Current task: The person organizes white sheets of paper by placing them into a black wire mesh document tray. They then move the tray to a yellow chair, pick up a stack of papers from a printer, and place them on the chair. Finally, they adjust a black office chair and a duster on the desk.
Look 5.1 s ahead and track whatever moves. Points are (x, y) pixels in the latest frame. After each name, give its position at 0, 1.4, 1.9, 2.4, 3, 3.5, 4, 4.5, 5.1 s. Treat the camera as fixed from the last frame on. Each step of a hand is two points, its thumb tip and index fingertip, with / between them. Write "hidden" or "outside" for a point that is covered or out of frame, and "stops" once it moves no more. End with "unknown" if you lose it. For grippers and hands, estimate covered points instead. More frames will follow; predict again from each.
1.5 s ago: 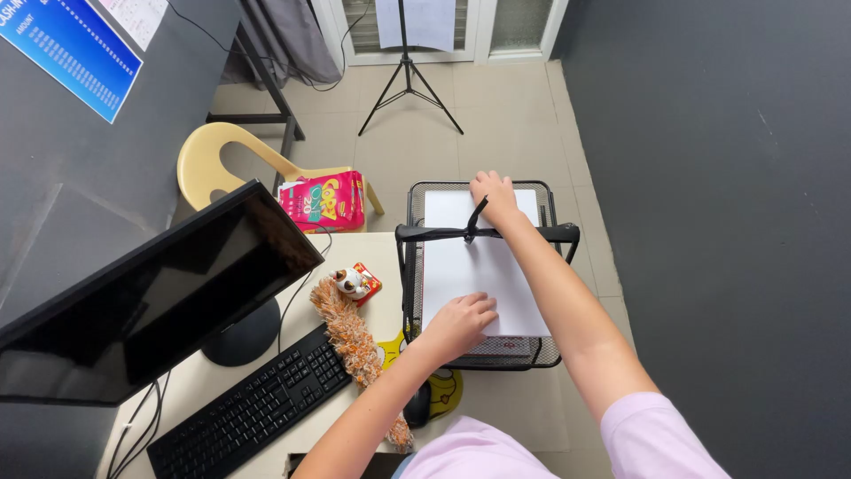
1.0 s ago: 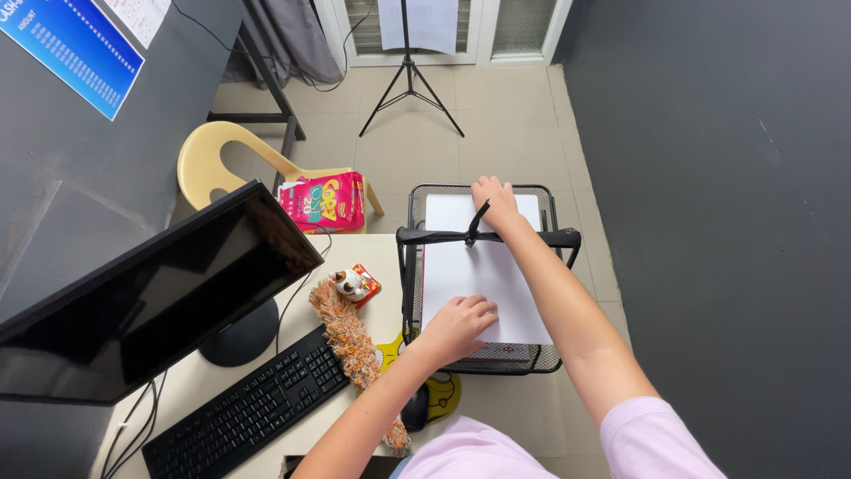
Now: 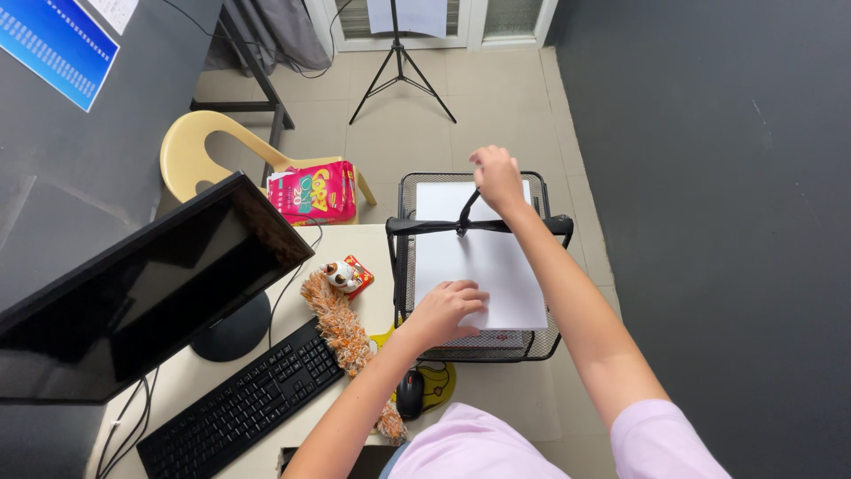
left hand: (473, 332)/(480, 310) (443, 339)/(427, 289) (440, 334)/(424, 288) (438, 337)/(421, 292) (364, 463)/(348, 432) outside outside outside outside
right hand: (480, 169)/(473, 162) (551, 331)/(554, 315) (541, 335)/(551, 323) (538, 343)/(555, 313) (377, 462)/(357, 431) outside outside outside outside

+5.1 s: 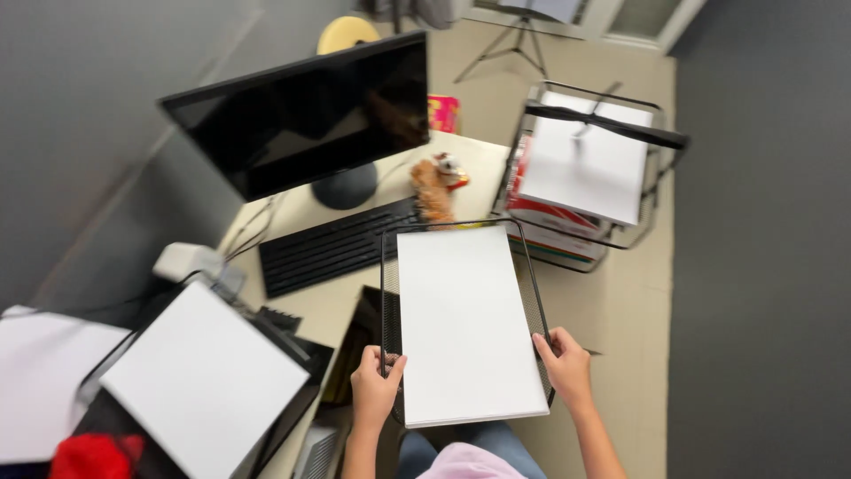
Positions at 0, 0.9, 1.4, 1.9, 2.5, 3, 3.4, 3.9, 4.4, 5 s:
black mesh tray with long white paper: (467, 323) (551, 300) (550, 286) (550, 284) (549, 280) (550, 283) (550, 283) (547, 283) stops
left hand: (403, 357)/(388, 359) (488, 308)/(476, 304) (484, 294)/(475, 290) (483, 291)/(475, 287) (484, 287)/(478, 284) (486, 289)/(478, 287) (487, 275)/(479, 276) (486, 254)/(483, 268) (487, 241)/(478, 269) (494, 223)/(497, 250)
right hand: (537, 337)/(543, 345) (609, 342)/(610, 352) (603, 330)/(607, 341) (601, 329)/(604, 340) (600, 324)/(604, 335) (602, 323)/(607, 334) (607, 313)/(607, 314) (615, 283)/(599, 294) (622, 263)/(594, 277) (626, 252)/(605, 267)

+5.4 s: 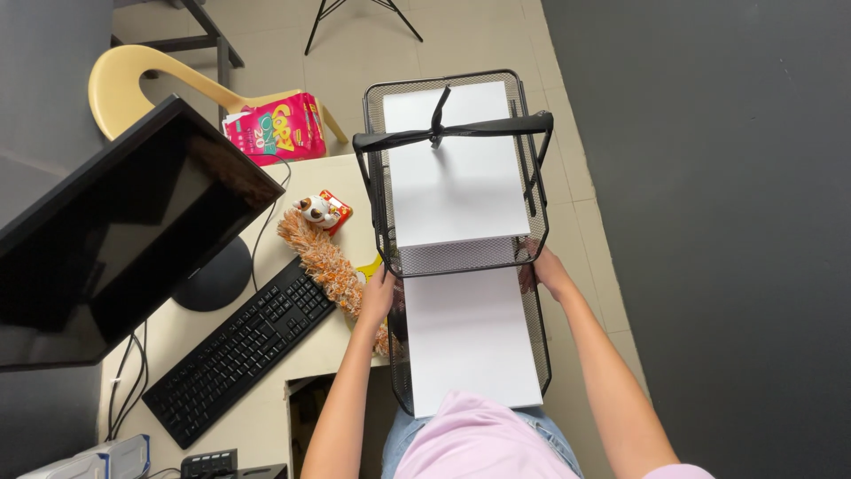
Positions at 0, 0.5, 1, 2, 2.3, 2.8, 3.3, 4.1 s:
left hand: (393, 266)/(393, 263) (395, 252)/(387, 248) (397, 255)/(377, 219) (395, 235)/(374, 216) (399, 234)/(376, 218) (398, 234)/(378, 218) (397, 233)/(380, 224) (395, 233)/(382, 225)
right hand: (531, 239)/(520, 253) (523, 241)/(521, 234) (509, 241)/(537, 196) (513, 226)/(529, 199) (514, 227)/(527, 203) (504, 228)/(512, 208) (511, 231)/(523, 207) (512, 226)/(519, 208)

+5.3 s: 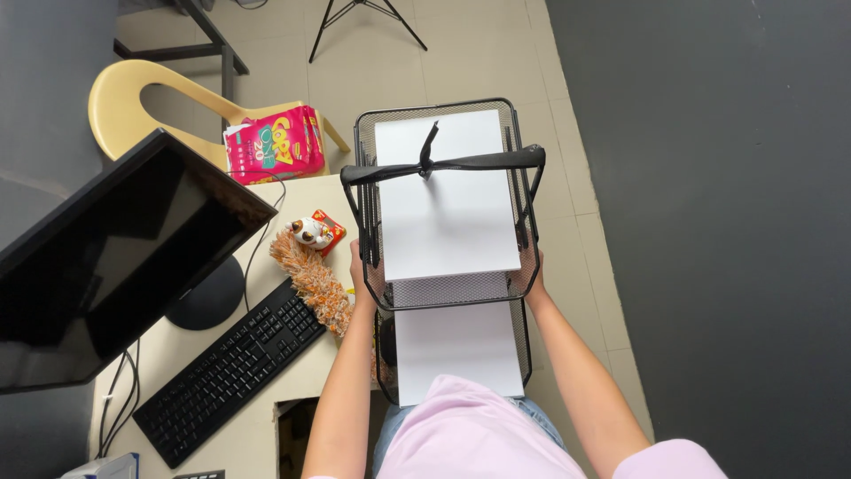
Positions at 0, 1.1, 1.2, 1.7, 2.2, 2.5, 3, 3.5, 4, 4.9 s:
black mesh tray with long white paper: (455, 315) (456, 303) (456, 303) (452, 299) (453, 295) (452, 297) (451, 290) (451, 287) (451, 280) (450, 268)

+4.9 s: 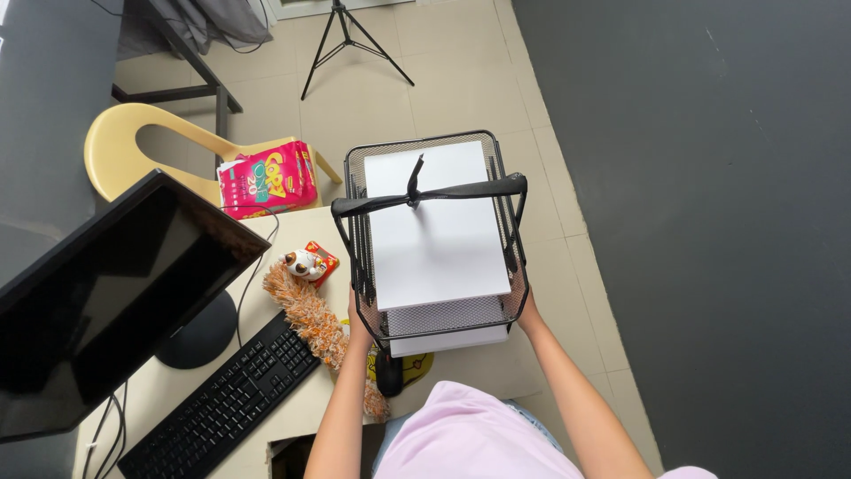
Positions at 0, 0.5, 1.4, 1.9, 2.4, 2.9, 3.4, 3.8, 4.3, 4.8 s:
black mesh tray with long white paper: (443, 290) (443, 281) (439, 281) (439, 281) (438, 276) (444, 271) stops
left hand: (378, 290)/(364, 276) (375, 279)/(365, 272) (386, 309)/(368, 293) (378, 290)/(368, 275) (378, 293)/(370, 281) (389, 356)/(383, 343) outside/(294, 475) outside outside outside
right hand: (496, 280)/(512, 255) (497, 273)/(512, 248) (516, 279)/(503, 271) (498, 279)/(503, 258) (496, 286)/(500, 265) (498, 329)/(499, 320) (356, 465)/(346, 455) outside outside outside

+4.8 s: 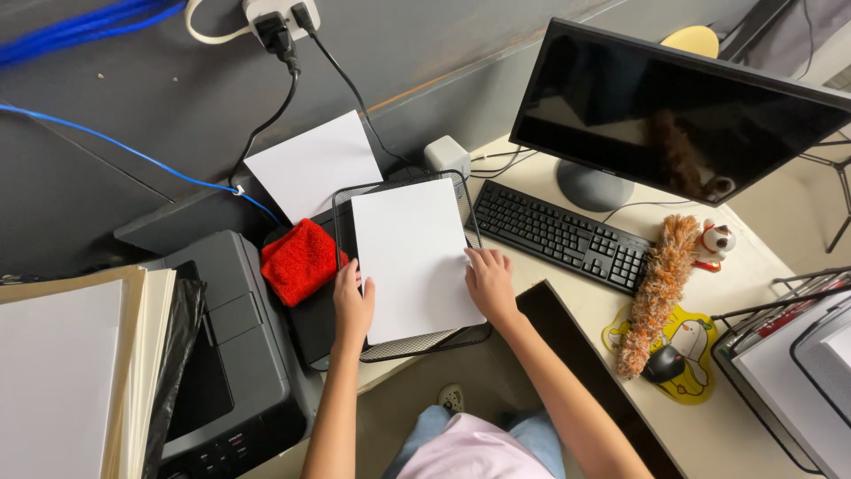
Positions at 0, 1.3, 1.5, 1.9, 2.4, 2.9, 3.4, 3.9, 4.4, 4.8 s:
black mesh tray with shorter white paper: (414, 263) (415, 262) (414, 262) (413, 265) (450, 284) (554, 320) (664, 381) (720, 433) (726, 466) (714, 472)
left hand: (369, 279)/(354, 259) (356, 221)/(345, 208) (347, 246)/(340, 232) (349, 290)/(339, 283) (381, 300)/(372, 292) (486, 315)/(477, 298) (594, 357)/(589, 332) (652, 398)/(649, 371) (669, 420)/(667, 393) (663, 421)/(663, 396)
right hand: (470, 268)/(468, 250) (460, 220)/(462, 192) (469, 247)/(474, 219) (476, 269)/(482, 261) (517, 297)/(524, 294) (623, 388)/(636, 369) outside/(759, 470) outside outside outside

